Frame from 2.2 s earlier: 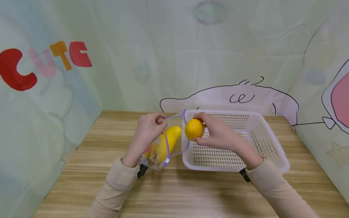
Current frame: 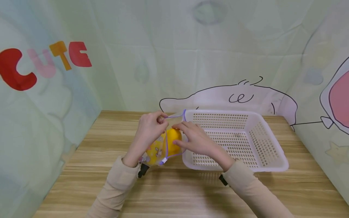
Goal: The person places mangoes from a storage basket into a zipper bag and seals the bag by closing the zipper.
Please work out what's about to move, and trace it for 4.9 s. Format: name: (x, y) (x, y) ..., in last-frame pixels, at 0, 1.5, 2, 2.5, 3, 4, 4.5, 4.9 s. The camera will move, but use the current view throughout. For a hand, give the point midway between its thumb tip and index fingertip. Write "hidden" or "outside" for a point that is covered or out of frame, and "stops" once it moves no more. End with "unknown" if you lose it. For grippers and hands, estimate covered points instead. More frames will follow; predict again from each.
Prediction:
left hand: (160, 120) (161, 122) (162, 121) (162, 121) (160, 123) (165, 157) (159, 162) (157, 163)
right hand: (167, 134) (179, 114) stops

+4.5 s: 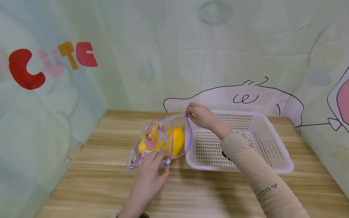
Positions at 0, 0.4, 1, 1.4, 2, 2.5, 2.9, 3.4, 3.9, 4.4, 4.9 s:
yellow mango: (175, 142) (175, 142) (173, 143) (169, 140) (161, 142) (160, 145) (160, 147) (161, 148) (157, 151) hidden hidden
left hand: (163, 161) (160, 163) (154, 164) (145, 161) (124, 150) (123, 146) (129, 147) (132, 148) stops

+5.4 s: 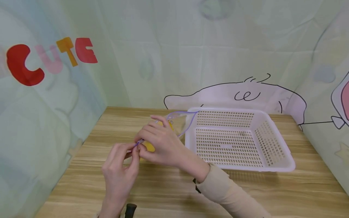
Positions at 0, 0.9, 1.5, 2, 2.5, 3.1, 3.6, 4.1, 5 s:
right hand: (134, 142) (138, 140) (142, 138) (145, 138) (147, 137) (150, 135) (152, 134) (155, 132) (157, 130)

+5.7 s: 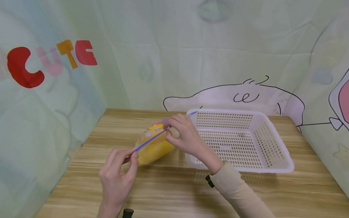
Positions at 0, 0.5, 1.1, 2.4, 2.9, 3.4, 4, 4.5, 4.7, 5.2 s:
right hand: (161, 130) (163, 128) (165, 127) (171, 124) (173, 124) (175, 123) (179, 123) (179, 121) stops

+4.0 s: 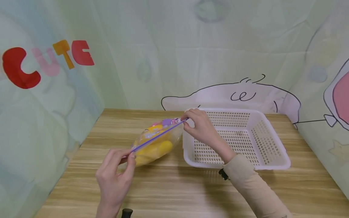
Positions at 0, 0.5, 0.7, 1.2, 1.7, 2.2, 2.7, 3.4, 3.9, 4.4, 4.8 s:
yellow mango: (158, 150) (158, 149) (158, 149) (158, 149) (158, 149) (158, 149) (158, 149) (161, 151) (165, 150) (167, 148) (169, 148)
left hand: (128, 152) (127, 152) (127, 151) (127, 152) (126, 151) (126, 152) (126, 152) (133, 153) (146, 156) (163, 159) (164, 155)
right hand: (177, 122) (177, 120) (177, 119) (178, 118) (180, 116) (182, 115) (183, 114) (178, 115) (173, 134) (172, 139) (175, 139)

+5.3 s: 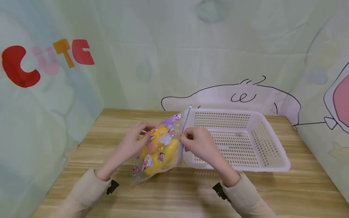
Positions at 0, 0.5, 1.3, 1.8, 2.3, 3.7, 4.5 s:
clear cartoon-printed zipper bag: (161, 146) (163, 146) (164, 146) (163, 148) (163, 150) (154, 148) (147, 148)
yellow mango: (167, 153) (168, 152) (169, 153) (166, 156) (165, 159) (163, 163) (159, 161)
left hand: (147, 130) (145, 127) (151, 130) (146, 133) (138, 139) (121, 152) (108, 162)
right hand: (178, 141) (182, 143) (184, 143) (184, 140) (183, 136) (175, 118) (167, 114)

